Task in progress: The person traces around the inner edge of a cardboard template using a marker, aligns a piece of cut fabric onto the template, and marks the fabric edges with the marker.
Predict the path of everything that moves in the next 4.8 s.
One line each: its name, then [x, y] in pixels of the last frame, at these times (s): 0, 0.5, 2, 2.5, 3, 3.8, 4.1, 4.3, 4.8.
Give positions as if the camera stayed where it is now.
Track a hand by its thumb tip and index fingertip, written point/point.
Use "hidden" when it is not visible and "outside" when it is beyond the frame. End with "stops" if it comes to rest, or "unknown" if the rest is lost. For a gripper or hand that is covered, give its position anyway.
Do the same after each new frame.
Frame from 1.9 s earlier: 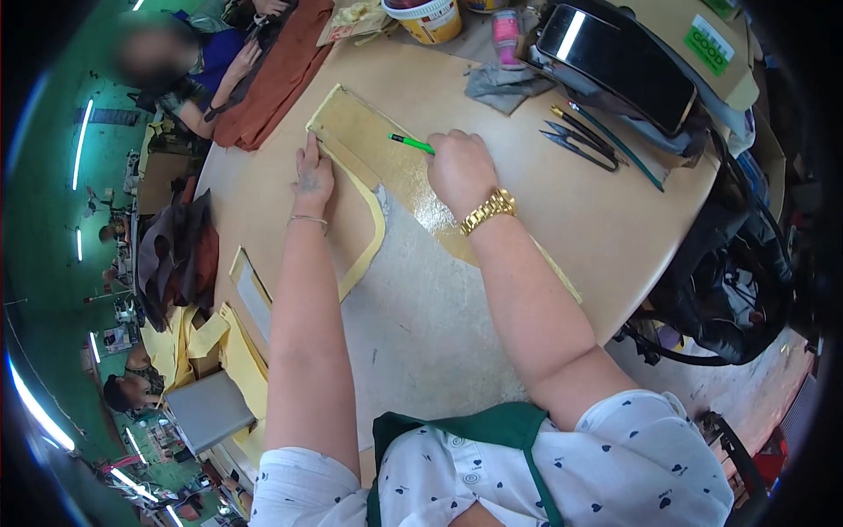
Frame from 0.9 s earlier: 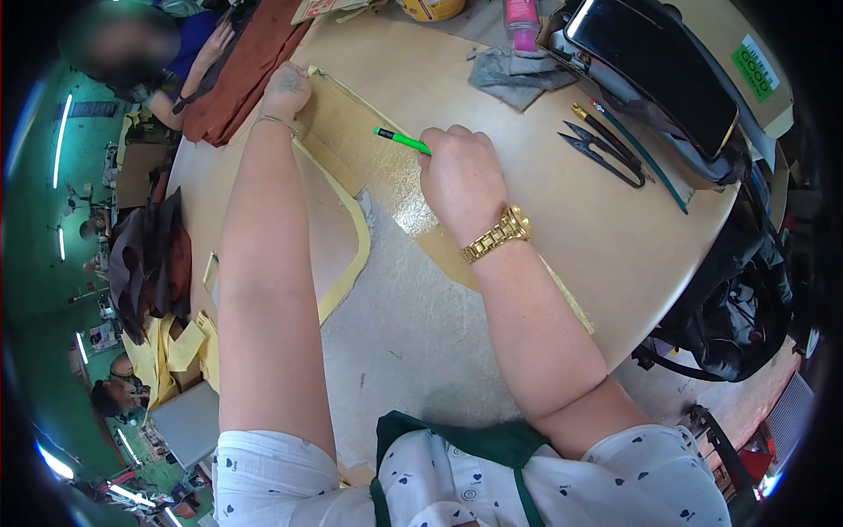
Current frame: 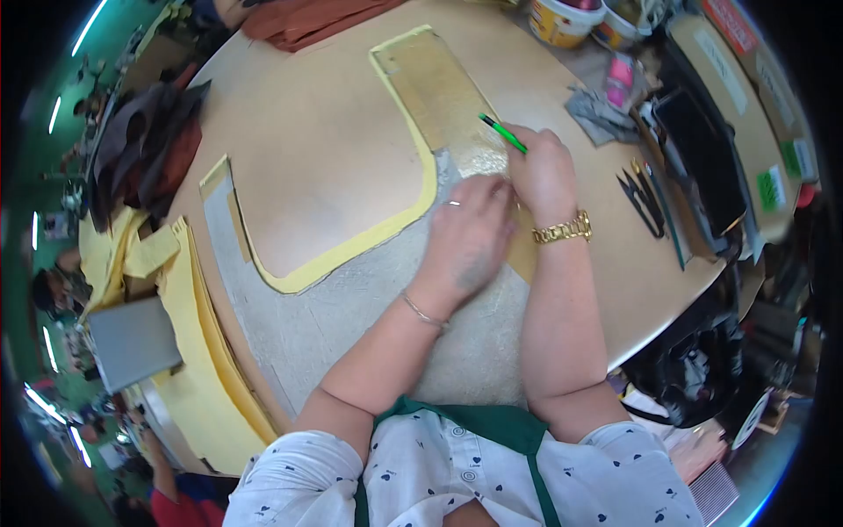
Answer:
green marker pencil: [504, 133] [371, 192] [308, 230] [405, 98] [402, 7] [416, 26] [446, 12] [467, 5] [516, 82]
left hand: [512, 221]/[509, 190] [511, 233]/[508, 185] [514, 226]/[503, 182] [529, 263]/[497, 187] [508, 247]/[502, 209] [421, 84]/[398, 62] [426, 88]/[401, 63] [433, 89]/[400, 59] [448, 100]/[417, 57]
right hand: [518, 147]/[508, 128] [351, 211]/[357, 213] [300, 260]/[310, 257] [401, 121]/[408, 114] [385, 5]/[395, 10] [403, 4]/[416, 4] [386, 12]/[397, 8] outside/[458, 5] [489, 86]/[504, 92]

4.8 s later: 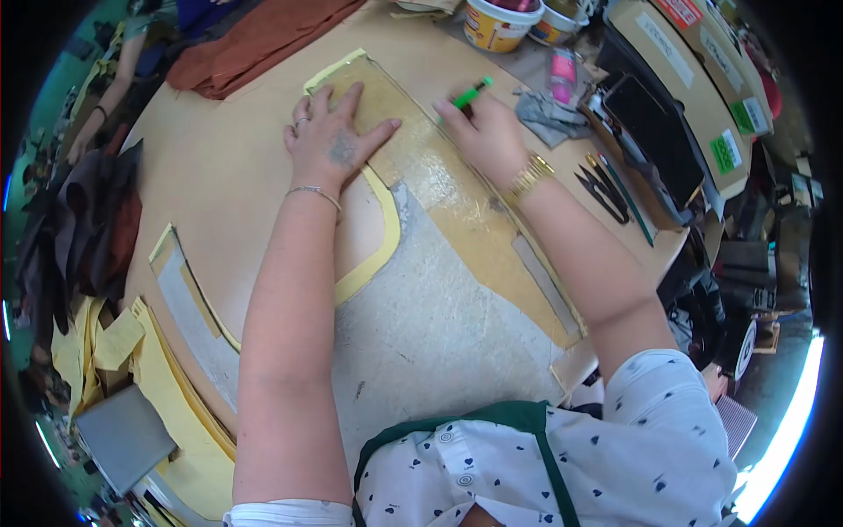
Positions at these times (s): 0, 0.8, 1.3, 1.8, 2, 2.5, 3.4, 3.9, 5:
green marker pencil: [465, 99] [575, 286] [503, 123] [412, 41] [489, 143] [646, 362] [583, 259] [598, 246] [601, 217]
grey cardboard template: [402, 349] [402, 349] [402, 349] [402, 349] [402, 349] [402, 349] [398, 362] [431, 336] [407, 305]
yellow cut fabric piece: [362, 274] [362, 274] [362, 274] [362, 274] [362, 274] [362, 274] [301, 302] [257, 386] outside
left hand: [394, 129]/[355, 87] [396, 128]/[357, 85] [397, 130]/[357, 87] [396, 130]/[356, 87] [395, 129]/[355, 86] [274, 162]/[280, 140] [281, 464]/[267, 446] [296, 456]/[278, 459] outside
right hand: [439, 108]/[453, 111] [551, 282]/[562, 278] [479, 122]/[477, 133] [385, 47]/[396, 51] [469, 154]/[483, 154] [635, 366]/[633, 358] [561, 270]/[568, 268] [578, 267]/[594, 246] [573, 230]/[598, 206]

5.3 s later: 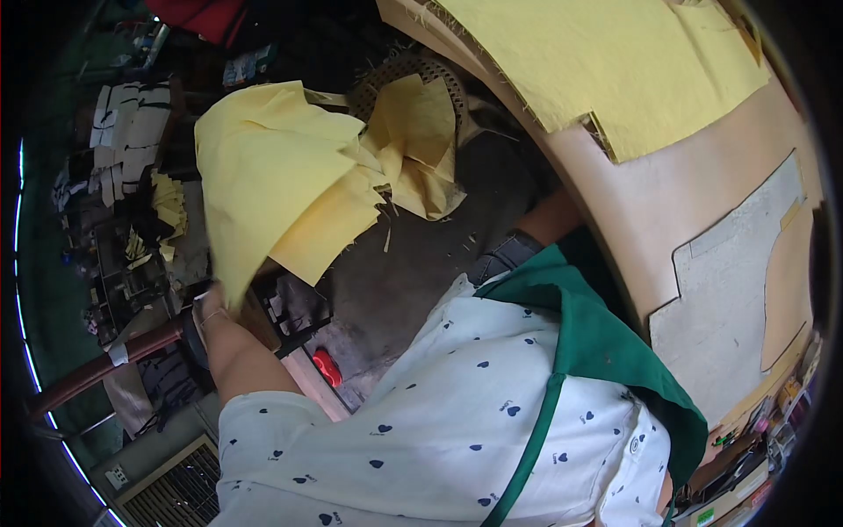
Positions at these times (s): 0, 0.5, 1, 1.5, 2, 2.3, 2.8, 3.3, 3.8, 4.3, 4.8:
green marker pencil: [719, 441] [718, 441] [719, 441] [720, 440] [718, 439] [746, 401] [675, 62] [675, 60] [676, 58] [667, 57] [710, 174]
grey cardboard template: [724, 310] [706, 316] [703, 325] [702, 326] [701, 325] [733, 345] stops
yellow cut fabric piece: [270, 178] [278, 141] stops
yellow cut fabric piece: [619, 66] [619, 66] [619, 66] [637, 21] [689, 45] [694, 62] outside [700, 27] outside outside hidden
yellow cut fabric piece: hidden hidden hidden hidden hidden hidden [669, 92] [669, 92] [670, 92] [621, 34] outside
left hand: [195, 280]/[200, 282] [544, 68]/[537, 39] [704, 152]/[703, 114] [687, 93]/[675, 73] outside [668, 0]/[666, 8] unknown
right hand: [722, 428]/[717, 441] [721, 428]/[716, 437] [720, 430]/[715, 440] [720, 429]/[714, 440] [718, 430]/[715, 439] [746, 401]/[753, 396] [695, 68]/[689, 63] [694, 69]/[688, 62] [692, 60]/[691, 59] [688, 71]/[683, 59] unknown

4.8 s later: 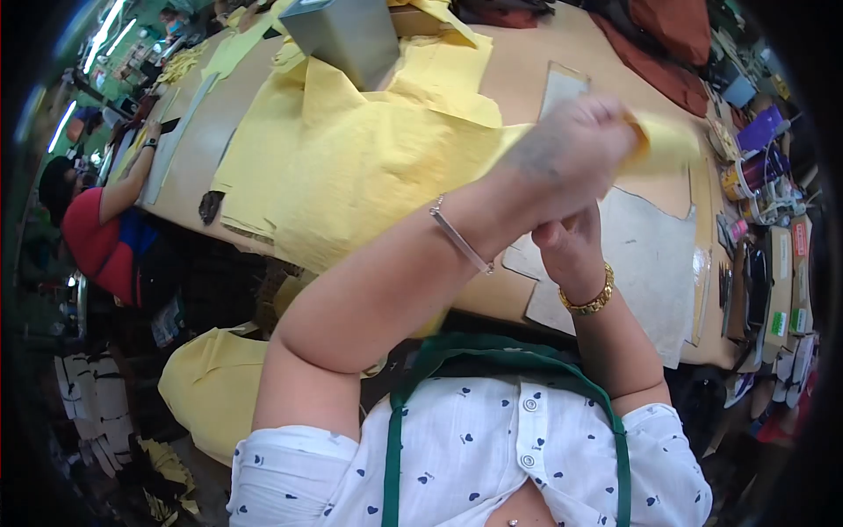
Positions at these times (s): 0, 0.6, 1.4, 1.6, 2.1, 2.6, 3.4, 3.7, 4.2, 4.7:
green marker pencil: [479, 189] [581, 265] [691, 285] [696, 289] [714, 291] [701, 315] [696, 321] stops
yellow cut fabric piece: [382, 171] [490, 238] [582, 273] [587, 284] [615, 243] [644, 241] [607, 247] stops
yellow cut fabric piece: [257, 171] [257, 171] [317, 150] [376, 129] [376, 129] [376, 129] [352, 112] [427, 131] [405, 116] [397, 134]
left hand: [641, 136]/[630, 149] [359, 132]/[347, 142] [384, 98]/[359, 96] [455, 174]/[451, 145] [483, 14]/outside [532, 198]/[510, 182] [467, 88]/[461, 80] [455, 49]/[431, 51] [406, 37]/[401, 37] [392, 27]/[392, 27]
right hand: [547, 203]/[537, 157] [571, 277]/[585, 262] [690, 296]/[695, 292] [693, 295]/[702, 289] [704, 287]/[706, 291] [690, 314]/[693, 318] stops

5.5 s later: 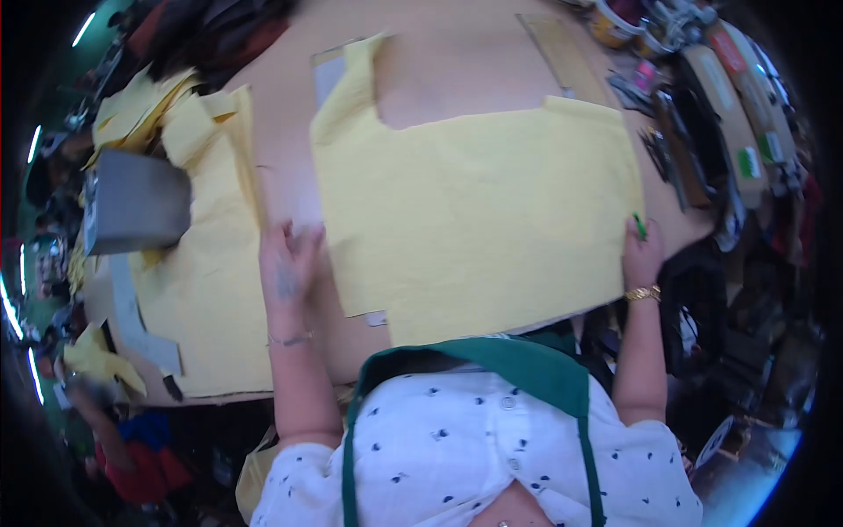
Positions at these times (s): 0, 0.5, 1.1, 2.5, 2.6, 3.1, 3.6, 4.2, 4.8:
green marker pencil: [639, 228] [665, 244] hidden [640, 177] [640, 180] [746, 195] [751, 232] [752, 312] [754, 314]
grey cardboard template: [328, 75] [328, 75] [328, 75] [606, 208] [608, 216] [661, 188] [670, 105] [706, 145] [703, 160]
yellow cut fabric piece: [481, 224] [487, 241] outside [459, 225] [450, 227] [471, 217] [461, 237] [523, 224] [472, 210]
left hand: [312, 226]/[284, 223] [319, 277]/[331, 267] unknown
right hand: [632, 221]/[637, 230] [646, 242]/[642, 246] unknown

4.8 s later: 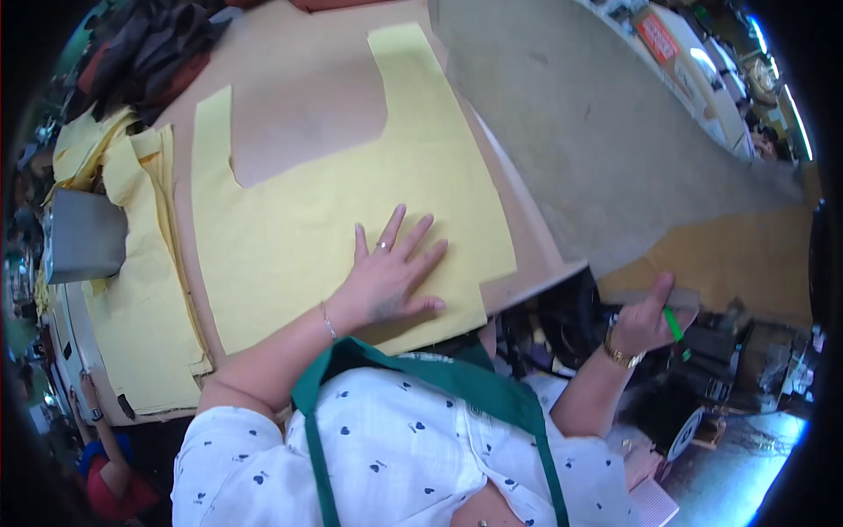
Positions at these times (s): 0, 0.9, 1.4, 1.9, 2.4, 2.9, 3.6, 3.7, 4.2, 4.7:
green marker pencil: [676, 332] [713, 413] [726, 423] [638, 248] [499, 169] [501, 178] [487, 178] [487, 184] [490, 192] [511, 171]
grey cardboard template: [606, 158] [661, 297] [650, 253] [331, 298] [338, 257] [340, 261] [346, 253] [345, 257] [342, 262] [312, 276]
yellow cut fabric piece: [349, 237] [354, 239] [321, 157] stops
left hand: [439, 286]/[436, 227] [455, 323]/[472, 286] [445, 322]/[450, 279] [171, 273]/[183, 237] [219, 246]/[209, 228] [222, 244]/[209, 228] [229, 252]/[208, 227] [230, 258]/[213, 228] [228, 262]/[212, 232] [227, 266]/[206, 259]
right hand: [663, 274]/[681, 269] [721, 362]/[737, 348] [730, 380]/[747, 370] [601, 233]/[608, 203] [481, 178]/[500, 166] [487, 181]/[507, 171] [477, 184]/[500, 173] [480, 191]/[499, 174] [483, 199]/[499, 170] [485, 194]/[508, 186]

